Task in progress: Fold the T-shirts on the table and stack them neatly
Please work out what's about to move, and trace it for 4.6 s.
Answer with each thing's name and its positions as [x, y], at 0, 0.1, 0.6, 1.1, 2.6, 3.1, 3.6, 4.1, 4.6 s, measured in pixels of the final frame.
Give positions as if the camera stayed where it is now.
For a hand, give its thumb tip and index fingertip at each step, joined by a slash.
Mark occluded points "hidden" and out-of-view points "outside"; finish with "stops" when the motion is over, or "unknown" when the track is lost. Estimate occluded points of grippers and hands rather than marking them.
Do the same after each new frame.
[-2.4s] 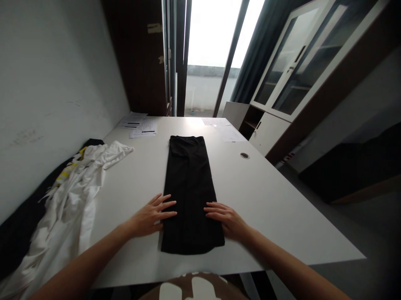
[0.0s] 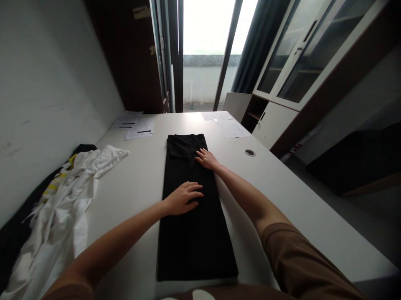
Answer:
black T-shirt: [193, 198] [193, 198] [193, 198] [193, 198] [190, 188] stops
left hand: [196, 204]/[204, 197] [192, 182]/[197, 177] [185, 152]/[183, 146] [180, 144]/[174, 139] [170, 137]/[170, 137] [167, 136]/[168, 136] [165, 138]/[163, 135] [179, 149]/[180, 144] [179, 148]/[177, 142]
right hand: [195, 158]/[197, 152] [195, 155]/[196, 149] [197, 146]/[199, 141] [198, 142]/[201, 138] [202, 136]/[203, 136] [204, 136]/[204, 136] [202, 140]/[205, 135] [205, 141]/[202, 142] [194, 142]/[194, 138]

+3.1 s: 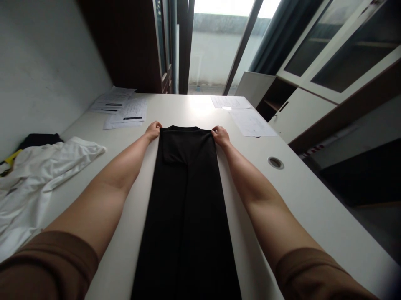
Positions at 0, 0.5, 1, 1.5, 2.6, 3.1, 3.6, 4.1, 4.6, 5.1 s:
black T-shirt: [186, 209] [186, 210] [185, 213] [186, 220] stops
left hand: [160, 127]/[162, 127] [157, 131]/[155, 125] [174, 149]/[177, 141] [174, 147]/[172, 137] [178, 140]/[174, 133] [180, 142]/[180, 134] [182, 137]/[180, 130] [182, 140]/[180, 131] [183, 172]/[190, 161] [176, 168]/[176, 154]
right hand: [211, 131]/[211, 131] [209, 138]/[213, 130] [213, 140]/[208, 140] [197, 142]/[197, 135] [194, 148]/[197, 138] [183, 143]/[185, 135] [184, 136]/[187, 130] [186, 136]/[191, 129] [193, 130]/[195, 127] [194, 135]/[197, 129]

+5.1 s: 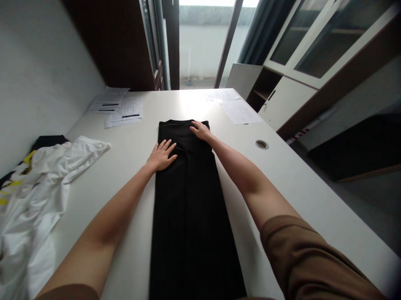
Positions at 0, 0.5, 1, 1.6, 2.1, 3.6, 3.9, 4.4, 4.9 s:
left hand: [177, 155]/[176, 144] [179, 163]/[177, 149] [199, 183]/[205, 167] [202, 186]/[206, 171] [181, 161]/[179, 149] [182, 176]/[180, 162] [171, 174]/[168, 162] [168, 192]/[167, 176] [172, 202]/[172, 184]
right hand: [190, 126]/[192, 121] [193, 148]/[196, 139] [201, 148]/[201, 139] [207, 143]/[204, 139] [194, 151]/[192, 141] [196, 168]/[196, 155] [195, 172]/[197, 159] [192, 187]/[192, 169] [189, 204]/[189, 181]

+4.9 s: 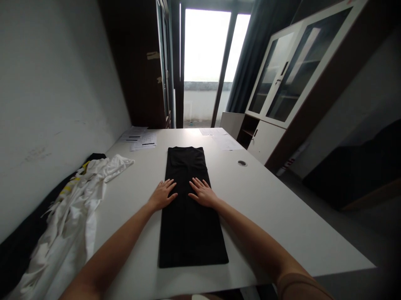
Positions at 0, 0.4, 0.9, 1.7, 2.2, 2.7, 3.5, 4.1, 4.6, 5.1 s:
black T-shirt: [190, 203] [190, 203] [190, 203] [190, 203] [190, 203] [190, 203] [190, 203] [189, 199] [189, 209] [188, 214]
left hand: [178, 194]/[178, 184] [179, 206]/[179, 191] [181, 222]/[182, 202] [189, 247]/[192, 218] [183, 263]/[196, 237] [163, 272]/[181, 250] [157, 241]/[171, 225] [164, 242]/[184, 231] [148, 269]/[184, 260] [164, 265]/[179, 258]
right hand: [189, 195]/[190, 182] [195, 201]/[192, 188] [197, 217]/[193, 200] [198, 246]/[192, 217] [203, 255]/[193, 228] [226, 249]/[212, 235] [224, 247]/[208, 229] [215, 255]/[198, 237] [226, 273]/[202, 258] unknown

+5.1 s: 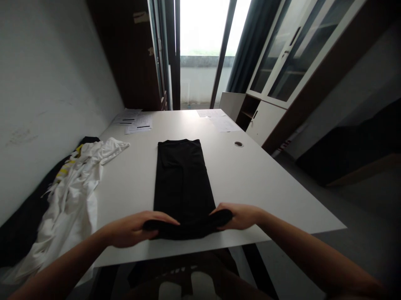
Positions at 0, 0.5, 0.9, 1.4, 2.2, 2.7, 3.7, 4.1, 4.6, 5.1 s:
black T-shirt: [184, 190] [183, 179] [183, 173] [183, 171] [182, 164] stops
left hand: [159, 231]/[174, 225] [159, 164]/[169, 171] [161, 153]/[169, 158] [166, 146]/[171, 149] [166, 137]/[171, 141] [167, 136]/[175, 141] [170, 136]/[173, 140] [170, 139]/[169, 139] [168, 138]/[167, 138] [178, 146]/[178, 139]

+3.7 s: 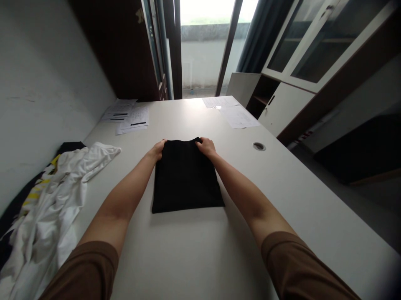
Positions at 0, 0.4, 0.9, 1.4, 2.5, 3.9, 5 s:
left hand: [170, 140]/[173, 144] [170, 143]/[169, 143] [167, 142]/[166, 141] [181, 153]/[180, 144] [172, 154]/[169, 146] [188, 194]/[190, 174] [177, 214]/[190, 195]

